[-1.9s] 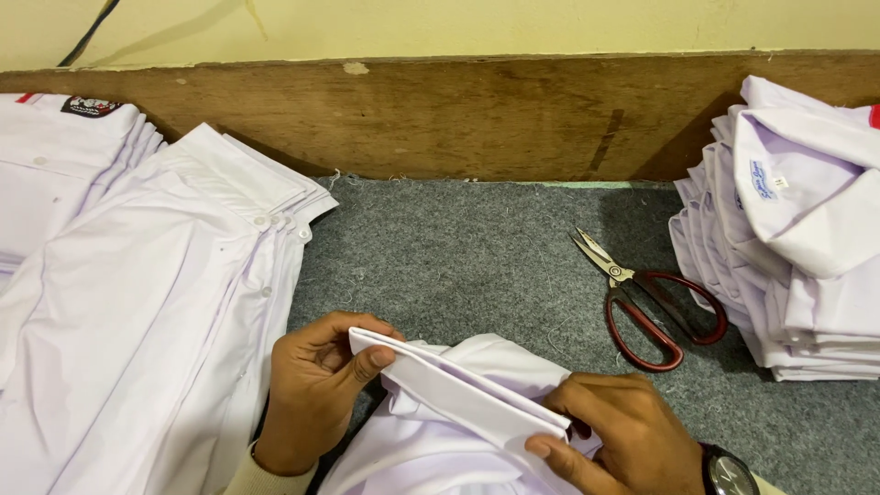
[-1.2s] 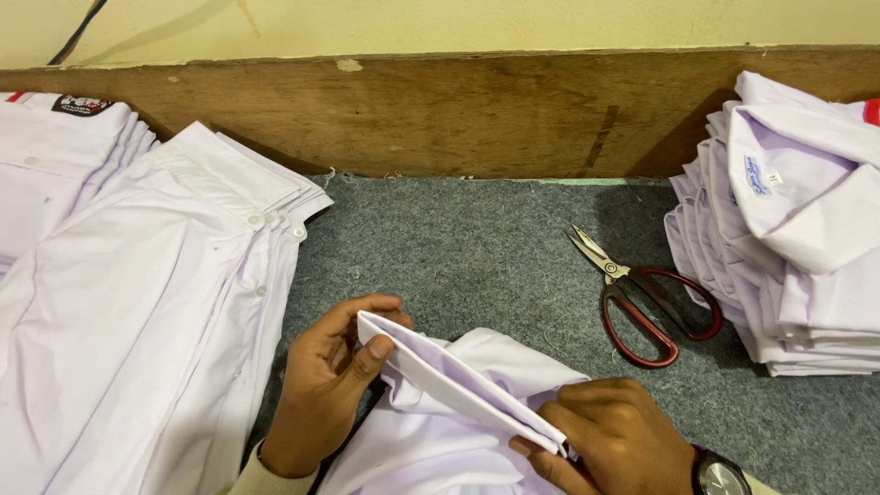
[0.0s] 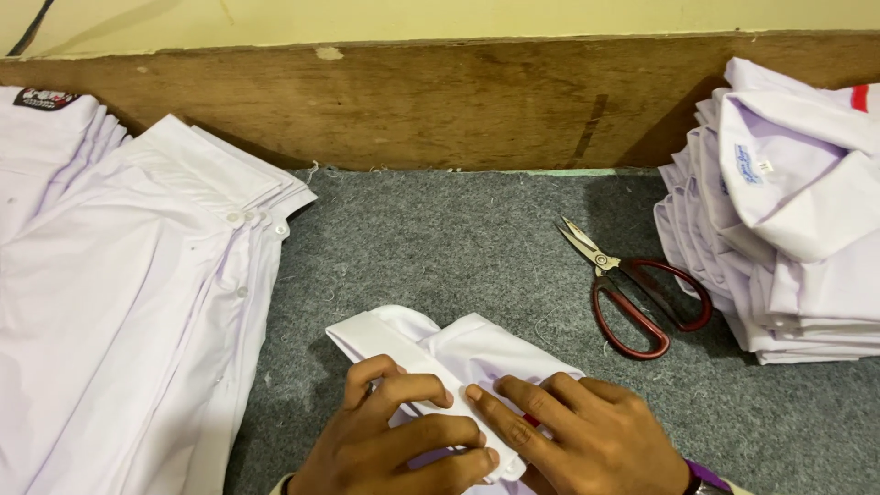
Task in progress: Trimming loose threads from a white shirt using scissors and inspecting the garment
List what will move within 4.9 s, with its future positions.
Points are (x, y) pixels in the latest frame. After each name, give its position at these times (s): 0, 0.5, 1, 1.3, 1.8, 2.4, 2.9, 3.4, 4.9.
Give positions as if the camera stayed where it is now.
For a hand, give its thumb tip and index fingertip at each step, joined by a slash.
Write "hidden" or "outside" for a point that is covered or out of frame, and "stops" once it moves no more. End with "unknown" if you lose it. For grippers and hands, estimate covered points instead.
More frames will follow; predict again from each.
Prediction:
white collared shirt: (461, 378) (458, 381) (471, 389) (472, 417) (453, 427) (461, 431) (463, 430) (467, 431) (459, 435)
left hand: (480, 459)/(487, 462) (483, 455)/(493, 458) (484, 460)/(490, 461) (454, 442)/(467, 369) (409, 370)/(402, 320) (399, 380)/(412, 371) (437, 405)/(435, 364) (437, 416)/(457, 395) (430, 408)/(414, 386)
right hand: (509, 438)/(472, 393) (502, 441)/(482, 414) (496, 445)/(501, 445) (507, 449)/(510, 420) (527, 422)/(517, 377) (538, 396)/(524, 379) (514, 418)/(522, 407) (505, 446)/(521, 436) (522, 429)/(526, 414)

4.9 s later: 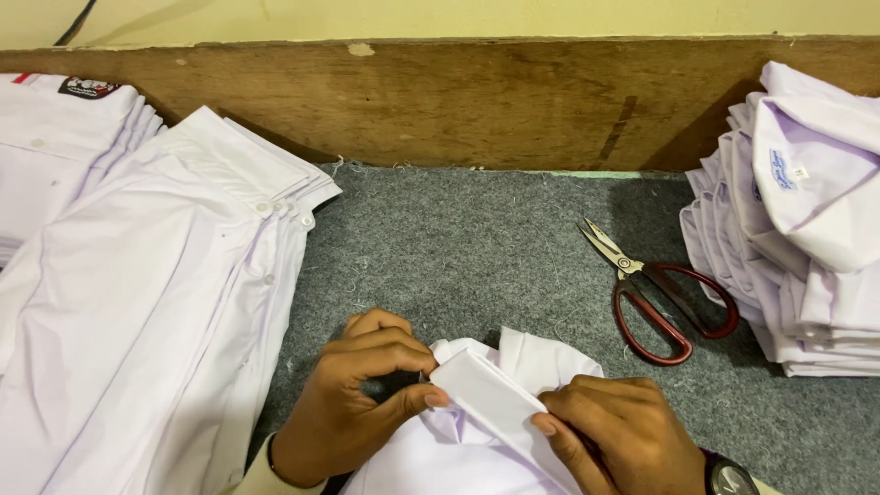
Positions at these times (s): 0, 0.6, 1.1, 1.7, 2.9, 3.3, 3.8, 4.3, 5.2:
white collared shirt: (478, 426) (480, 422) (473, 420) (480, 414) (498, 425) (491, 416) (486, 411) (477, 423) (472, 422)
left hand: (451, 398)/(436, 376) (444, 384)/(438, 382) (419, 345)/(422, 325) (437, 358)/(441, 339) (390, 385)/(393, 395) (432, 489)/(428, 398) (376, 340)/(379, 321) (423, 353)/(424, 303) (423, 359)/(429, 307)
right hand: (542, 424)/(545, 411) (520, 433)/(542, 422) (565, 424)/(514, 394) (550, 389)/(532, 383) (578, 351)/(567, 362) (537, 403)/(528, 369) (534, 405)/(526, 367) (533, 401)/(521, 366) (536, 396)/(520, 374)

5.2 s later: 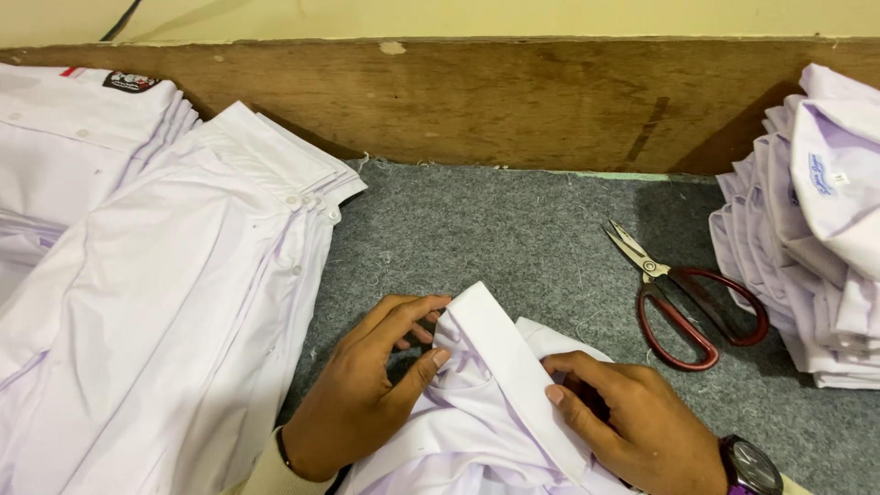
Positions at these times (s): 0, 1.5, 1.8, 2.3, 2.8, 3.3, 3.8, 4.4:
white collared shirt: (488, 419) (487, 413) (488, 412) (496, 414) (507, 400) (511, 407) (517, 403) (511, 419)
left hand: (442, 354)/(448, 303) (445, 364)/(445, 294) (448, 365)/(445, 294) (453, 369)/(445, 294) (480, 418)/(468, 317) (443, 412)/(463, 311) (490, 455)/(503, 429) (457, 412)/(440, 406)
right hand: (553, 397)/(537, 375) (552, 397)/(535, 379) (552, 396)/(538, 380) (564, 420)/(534, 388) outside/(514, 430) (528, 454)/(519, 436) (520, 494)/(512, 432) (613, 413)/(581, 376)

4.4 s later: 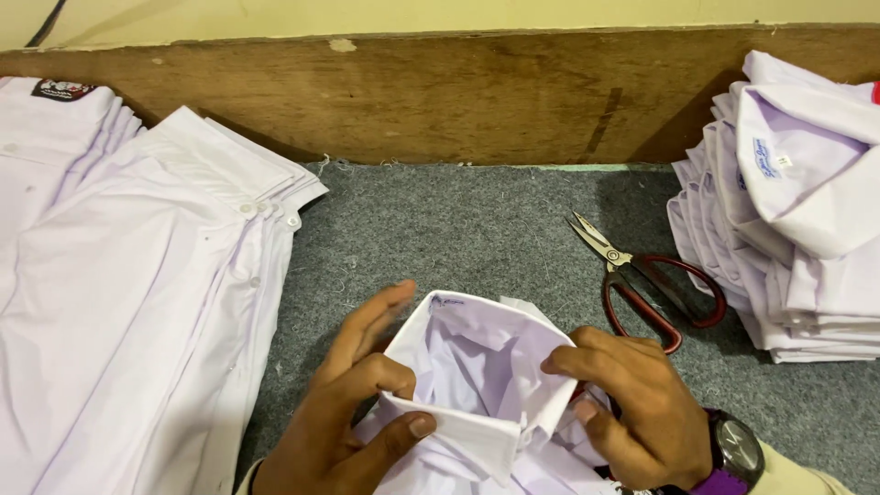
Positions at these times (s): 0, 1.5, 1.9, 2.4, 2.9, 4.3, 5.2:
left hand: (425, 418)/(409, 412) (402, 385)/(384, 383) (418, 380)/(405, 326) (420, 388)/(406, 351) (435, 429)/(423, 369) (438, 414)/(426, 381) (440, 413)/(430, 372)
right hand: (581, 404)/(549, 369) (583, 378)/(604, 347) (578, 373)/(616, 327) (551, 386)/(525, 356) (549, 387)/(527, 353) (541, 394)/(514, 358) (540, 398)/(511, 360)

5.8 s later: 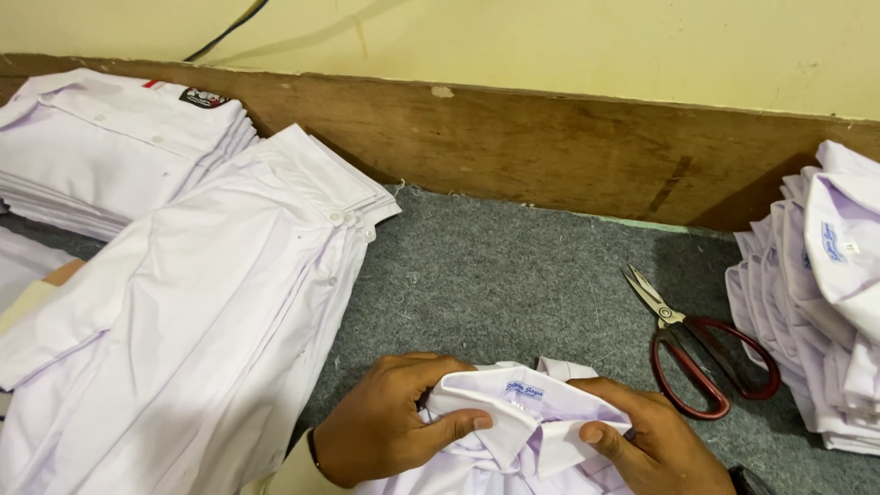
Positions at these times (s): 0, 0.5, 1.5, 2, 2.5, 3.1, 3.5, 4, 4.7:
white collared shirt: (523, 445) (522, 449) (522, 447) (534, 449) (529, 451) (535, 449) (527, 447) (546, 462) (539, 456)
left hand: (490, 426)/(479, 398) (489, 425)/(479, 397) (491, 424)/(480, 399) (493, 437)/(492, 370) (490, 422)/(483, 407) (504, 453)/(496, 434) (498, 447)/(467, 421) (518, 447)/(489, 409) (533, 479)/(493, 434)
right hand: (584, 433)/(557, 395) (583, 433)/(556, 396) (579, 433)/(554, 396) (587, 455)/(592, 415) (574, 450)/(573, 409) (569, 460)/(570, 412) (575, 448)/(587, 399) (560, 439)/(585, 413) (594, 465)/(581, 423)

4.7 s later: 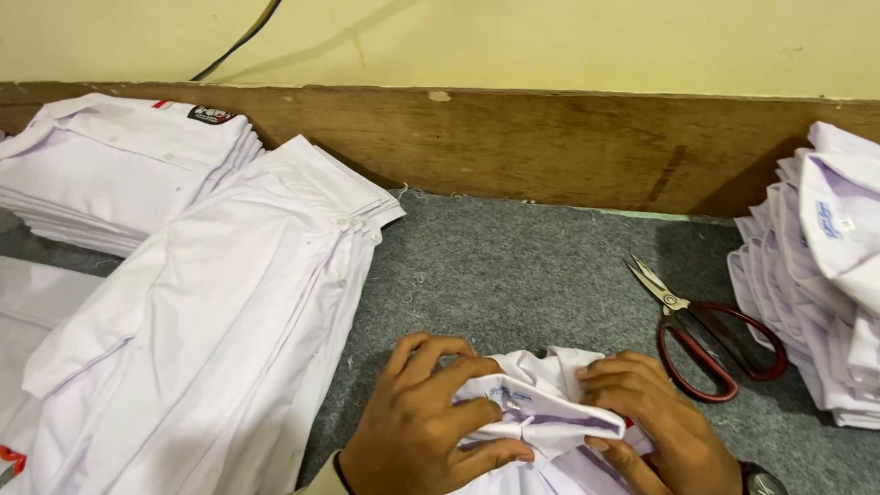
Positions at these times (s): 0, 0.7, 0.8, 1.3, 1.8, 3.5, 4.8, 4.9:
white collared shirt: (543, 437) (551, 435) (549, 435) (552, 440) (554, 443) hidden (555, 359) (546, 363)
left hand: (537, 456)/(497, 417) (544, 443)/(496, 434) (541, 443)/(496, 434) (557, 470)/(508, 446) (556, 456)/(519, 441) unknown
right hand: (597, 444)/(584, 405) (587, 437)/(583, 381) (592, 440)/(581, 382) (597, 452)/(587, 407) (585, 444)/(585, 398) unknown

